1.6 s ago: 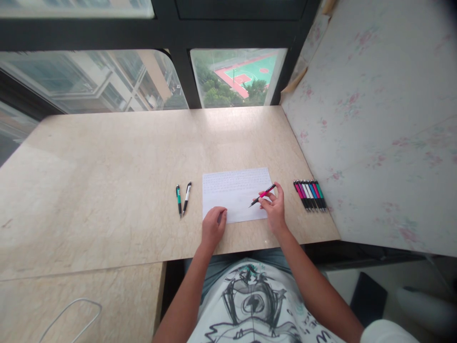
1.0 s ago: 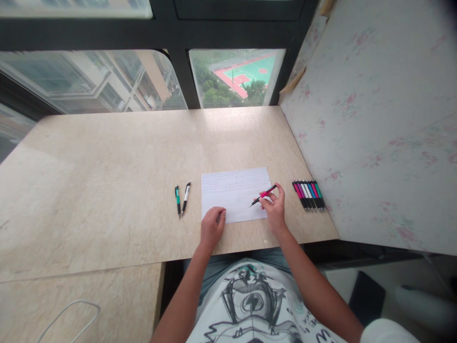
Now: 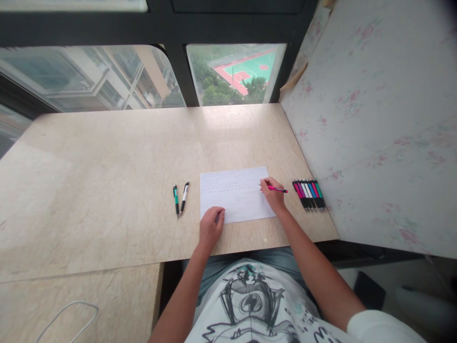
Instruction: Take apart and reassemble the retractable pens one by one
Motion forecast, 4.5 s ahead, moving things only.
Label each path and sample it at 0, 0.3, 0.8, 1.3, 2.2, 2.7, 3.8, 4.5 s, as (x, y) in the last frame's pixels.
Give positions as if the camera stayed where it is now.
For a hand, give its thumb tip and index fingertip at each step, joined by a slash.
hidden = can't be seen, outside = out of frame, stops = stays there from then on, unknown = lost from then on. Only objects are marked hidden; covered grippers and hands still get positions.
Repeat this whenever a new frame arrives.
pink retractable pen: (273, 189) (272, 187) (272, 187) (271, 188) (282, 186) (260, 190) (256, 195) (292, 194)
right hand: (262, 181)/(261, 185) (262, 181)/(264, 191) (262, 181)/(265, 192) (263, 181)/(266, 192) (272, 177)/(270, 179) (261, 189)/(260, 188) (257, 194)/(258, 186) (296, 195)/(294, 196)

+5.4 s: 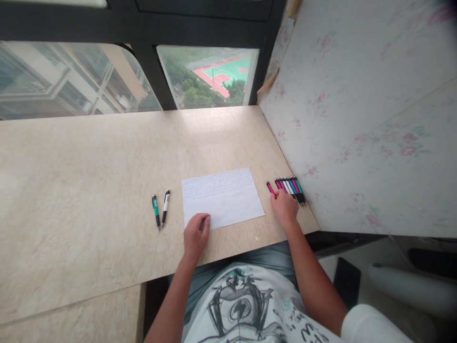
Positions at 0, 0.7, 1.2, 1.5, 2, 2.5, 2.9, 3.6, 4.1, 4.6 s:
white retractable pen (upper barrel): (166, 202) (166, 202) (166, 202) (166, 202) (166, 202) (167, 204) (182, 204) (206, 216) (210, 220) (205, 220)
left hand: (208, 220)/(210, 219) (209, 220)/(210, 219) (208, 220)/(210, 219) (208, 220)/(210, 219) (200, 220)/(204, 219) (169, 212)/(166, 207) (185, 208)/(182, 208) (214, 216)/(213, 214) (220, 219)/(221, 216) (215, 218)/(215, 216)
right hand: (275, 194)/(278, 197) (280, 193)/(283, 195) (280, 193)/(283, 195) (279, 193)/(282, 195) (260, 199)/(261, 200) (262, 198)/(261, 201) (264, 197)/(262, 199) (232, 214)/(231, 225) (233, 210)/(235, 224) (231, 212)/(230, 221)

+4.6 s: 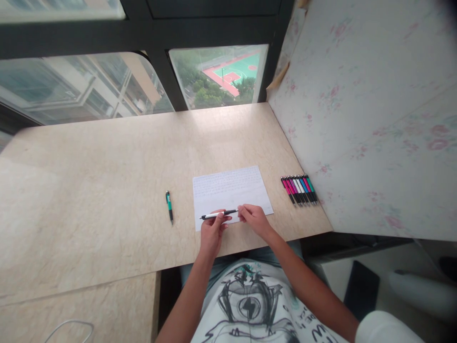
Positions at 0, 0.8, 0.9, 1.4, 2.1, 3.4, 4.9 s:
white retractable pen (upper barrel): (214, 215) (207, 214) (205, 214) (198, 220) (204, 216) (203, 214) (210, 213)
black rubber grip sleeve: hidden hidden hidden hidden (220, 212) (236, 203) (225, 197)
black lower pen barrel: hidden hidden hidden hidden hidden (219, 209) (227, 212)
left hand: (223, 214)/(224, 212) (215, 212)/(216, 210) (212, 212)/(214, 211) (206, 216)/(207, 213) (213, 215)/(213, 212) (209, 212)/(209, 210) (217, 214)/(218, 210)
right hand: (239, 208)/(239, 218) (241, 206)/(240, 207) (240, 204)/(237, 205) (225, 197)/(223, 198) (229, 207)/(229, 214) (240, 205)/(239, 204) (232, 207)/(232, 218)

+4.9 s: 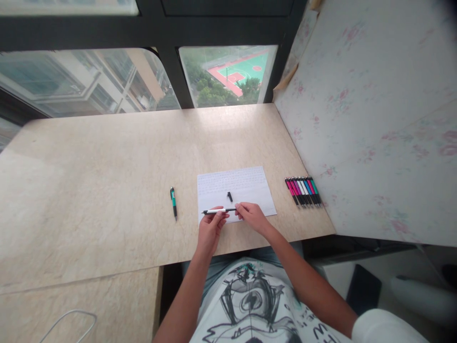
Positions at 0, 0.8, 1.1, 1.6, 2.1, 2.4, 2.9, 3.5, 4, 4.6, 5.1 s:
black lower pen barrel: (231, 210) (232, 211) (231, 211) (232, 211) (233, 211) (234, 211) (233, 210) (237, 205) (242, 196) (234, 196) (234, 196)
thin ink refill: hidden hidden hidden hidden hidden hidden hidden (228, 207) (225, 206) (229, 209) (236, 213)
right hand: (237, 205)/(236, 216) (233, 214)/(232, 215) (236, 209)/(236, 219) (237, 210)/(237, 218) (237, 211)/(237, 217) (238, 207)/(238, 215) (238, 208)/(235, 211) (242, 207)/(239, 205) (247, 197)/(246, 198) (241, 198)/(237, 204) (240, 214)/(238, 215)

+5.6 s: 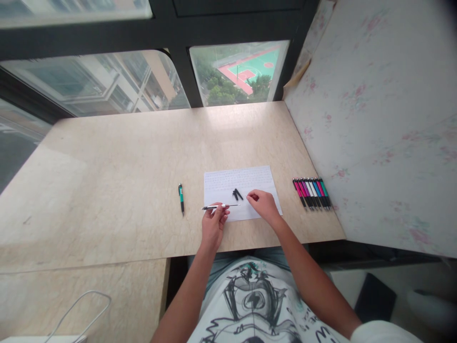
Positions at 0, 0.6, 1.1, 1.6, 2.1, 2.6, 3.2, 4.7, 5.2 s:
white retractable pen (upper barrel): (215, 207) (219, 207) (216, 206) (216, 206) (215, 206) (215, 204) (215, 206) (226, 208) (231, 209)
thin ink refill: (232, 205) (236, 209) (238, 214) (249, 198) (247, 196) (241, 203) (240, 208) (244, 192) (245, 193)
left hand: (222, 206)/(220, 205) (226, 207)/(225, 205) (222, 206)/(222, 206) (221, 207)/(222, 206) (220, 206)/(221, 207) (220, 204)/(220, 203) (221, 206)/(220, 204) (232, 208)/(234, 207) (233, 208)/(234, 210)
right hand: (249, 198)/(246, 199) (243, 208)/(240, 215) (248, 216)/(244, 218) (257, 205)/(254, 206) (255, 203)/(252, 204) (252, 207)/(248, 209) (252, 209)/(248, 211) (250, 198)/(246, 200) (238, 215)/(235, 212)

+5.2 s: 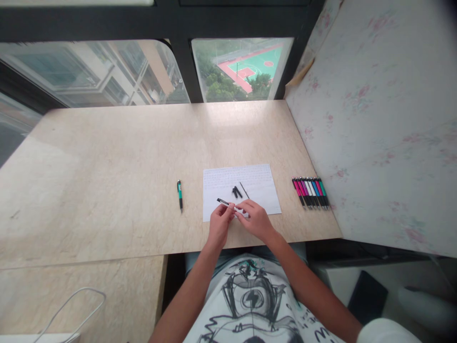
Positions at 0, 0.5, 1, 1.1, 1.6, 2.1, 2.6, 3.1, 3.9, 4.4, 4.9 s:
white retractable pen (upper barrel): (231, 206) (252, 189) (253, 190) (253, 190) (253, 190) (249, 189) (233, 205) (226, 202) (227, 203) (224, 204) (223, 203)
left hand: (234, 206)/(235, 207) (233, 205)/(232, 201) (228, 208)/(231, 211) (233, 211)/(234, 215) (233, 212)/(235, 219) (236, 211)/(238, 209) (235, 208)/(236, 205) (231, 206)/(232, 204) (232, 207)/(233, 205) (229, 206)/(229, 204) (228, 206)/(228, 205)
right hand: (238, 212)/(235, 209) (257, 196)/(255, 197) (260, 201)/(259, 211) (259, 204)/(259, 215) (262, 200)/(260, 202) (256, 197)/(255, 197) (240, 210)/(238, 210) (251, 201)/(252, 197) (250, 197)/(251, 198) (251, 199)/(248, 195) (248, 192)/(245, 191)

